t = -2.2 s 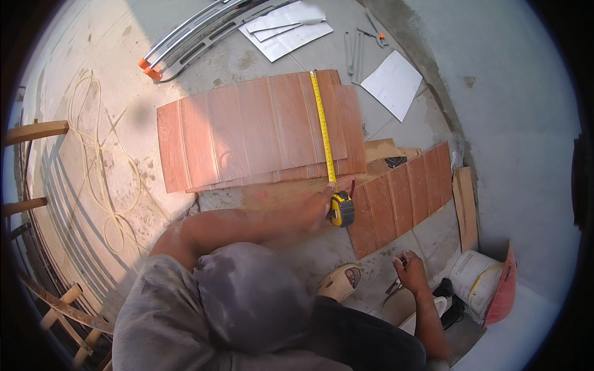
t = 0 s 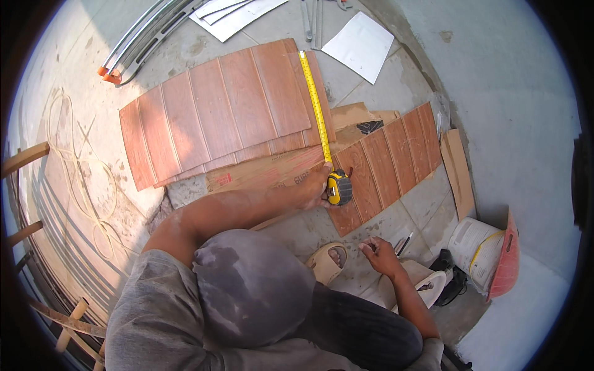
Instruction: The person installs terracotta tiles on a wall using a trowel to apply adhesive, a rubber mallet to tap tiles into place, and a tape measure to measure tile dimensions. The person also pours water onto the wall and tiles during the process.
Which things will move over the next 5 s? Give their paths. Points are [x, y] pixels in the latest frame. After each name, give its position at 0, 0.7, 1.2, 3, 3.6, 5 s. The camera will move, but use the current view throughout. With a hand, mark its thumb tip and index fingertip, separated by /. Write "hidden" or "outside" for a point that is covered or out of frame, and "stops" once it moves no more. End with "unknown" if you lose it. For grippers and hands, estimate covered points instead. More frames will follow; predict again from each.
yellow and black tape measure: [339, 187] [255, 181] [138, 179] [456, 260] [429, 225] [271, 224]
narrow grooved terracotta tile: [218, 109] [218, 109] [215, 112] [416, 294] [414, 298] hidden
left hand: [329, 163]/[342, 177] [252, 143]/[264, 166] [132, 159]/[138, 162] [465, 273]/[463, 255] [448, 232]/[441, 219] [282, 198]/[281, 204]
right hand: [362, 246]/[365, 245] [369, 202]/[374, 203] [291, 107]/[307, 95] [378, 349]/[371, 341] [407, 344]/[398, 344] [343, 183]/[346, 189]

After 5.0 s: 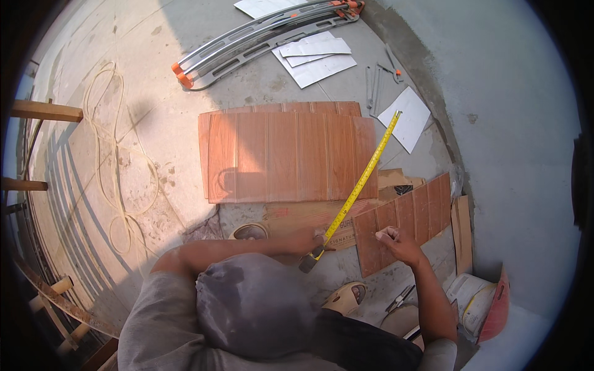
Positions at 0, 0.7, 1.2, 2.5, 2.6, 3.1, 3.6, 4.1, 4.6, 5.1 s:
yellow and black tape measure: [310, 260] [360, 262] [357, 261] [342, 258] [349, 256] [396, 251] [368, 229] [386, 217] [422, 240] [410, 248]
grooved terracotta tile: [291, 157] [291, 157] [291, 157] [290, 155] [291, 156] [294, 155] [299, 156] [347, 173] [403, 211] [396, 219]
left hand: [326, 240]/[320, 244] [363, 243]/[362, 248] [364, 243]/[367, 250] [220, 182]/[208, 178] [218, 182]/[204, 180] [206, 160]/[209, 166] [208, 160]/[213, 163] [260, 204]/[261, 202] [344, 243]/[333, 241] [341, 261]/[329, 263]
right hand: [381, 234]/[380, 239] [384, 263]/[384, 267] [381, 265]/[381, 269] [350, 236]/[338, 242] [356, 232]/[346, 239] [407, 233]/[398, 237] [379, 215]/[370, 216] [401, 206]/[392, 205] [436, 236]/[429, 233] [423, 230]/[413, 237]

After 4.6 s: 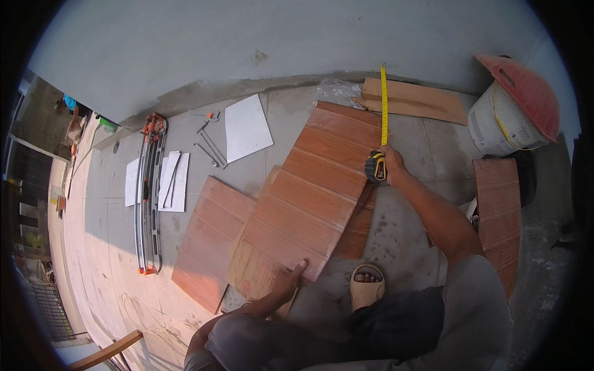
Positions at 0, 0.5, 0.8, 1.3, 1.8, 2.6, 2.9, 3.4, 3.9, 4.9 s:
yellow and black tape measure: [376, 167] [344, 207] [271, 294] [243, 320] [247, 325] [247, 322] [244, 322] [247, 306] [264, 301] [241, 316]
grooved terracotta tile: [210, 241] [210, 241] [210, 241] [210, 241] [210, 241] [210, 241] [210, 241] [210, 241] [222, 243] [207, 236]
left hand: [302, 261]/[305, 262] [318, 272]/[321, 278] [248, 269]/[267, 265] [233, 302]/[249, 303] [231, 308]/[245, 310] [233, 307]/[244, 308] [231, 307]/[242, 308] [230, 286]/[242, 289] [212, 294]/[211, 301] [227, 302]/[237, 296]
right hand: [381, 148]/[375, 154] [339, 179]/[341, 193] [261, 275]/[270, 281] [233, 308]/[250, 306] [236, 287]/[259, 289] [240, 288]/[262, 288] [242, 287]/[262, 287] [234, 291]/[243, 296] [255, 289]/[265, 297] [234, 301]/[241, 302]

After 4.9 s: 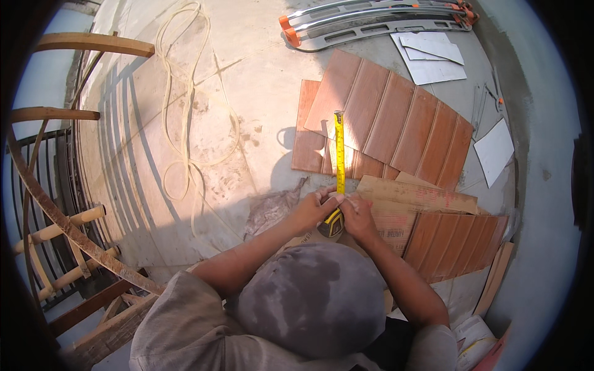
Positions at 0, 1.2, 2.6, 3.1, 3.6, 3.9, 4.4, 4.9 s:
yellow and black tape measure: [331, 224] [289, 211] [384, 235] [376, 241] stops
grooved terracotta tile: [392, 121] [392, 121] [374, 115] [370, 105] [533, 122] hidden hidden hidden
left hand: [340, 197]/[340, 193] [294, 191]/[291, 194] [322, 61]/[303, 57] [317, 26]/[315, 28] unknown
right hand: [341, 200]/[336, 203] [343, 195]/[341, 205] [380, 250]/[393, 228] [435, 359]/[447, 340] outside/[440, 360] outside unknown

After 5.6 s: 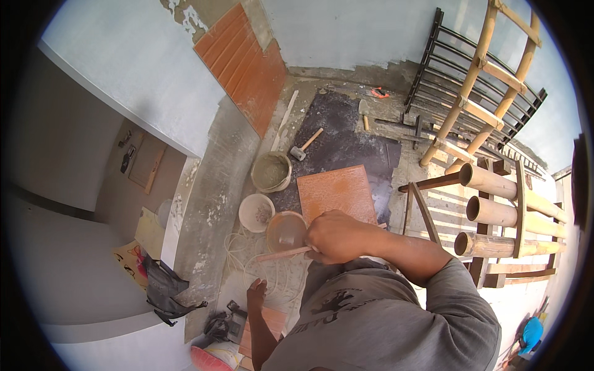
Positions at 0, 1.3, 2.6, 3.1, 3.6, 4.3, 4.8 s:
grooved terracotta tile: [292, 252] [365, 60] [268, 11] [265, 11] [263, 11] stops
left hand: [264, 283]/[260, 281] [304, 144]/[305, 154] [349, 115]/[354, 117] [340, 115]/[345, 115] [338, 114]/[343, 119] [320, 109]/[326, 116] [316, 109]/[319, 117]
right hand: [315, 254]/[321, 244] [370, 56]/[369, 56] [270, 4]/[267, 4] [267, 4]/[264, 4] [264, 5]/[261, 5] [260, 6]/[255, 7] [253, 6]/[247, 5]

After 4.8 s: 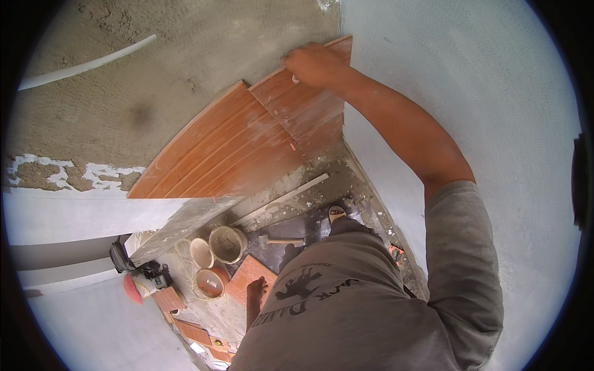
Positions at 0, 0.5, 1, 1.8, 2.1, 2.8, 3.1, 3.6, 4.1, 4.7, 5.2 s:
grooved terracotta tile: [306, 102] [304, 103] [307, 99] [311, 137] [299, 216] [266, 289] [280, 262] [291, 232] [292, 223] stops
left hand: [265, 279]/[265, 281] [264, 273]/[266, 276] [275, 268]/[277, 274] [288, 270]/[289, 271] [290, 253]/[312, 246] [284, 310]/[284, 304] [284, 302]/[280, 293] [288, 261]/[290, 258] [291, 262]/[293, 262] [317, 296]/[313, 297] [320, 304]/[307, 304]
right hand: [301, 76]/[293, 64] [302, 74]/[294, 61] [299, 69]/[295, 57] [334, 128]/[329, 119] [319, 211]/[320, 206] [300, 283]/[308, 279] [309, 239]/[315, 247] [303, 210]/[308, 218] [308, 219]/[317, 222] [365, 256]/[370, 257] [329, 241]/[336, 243]

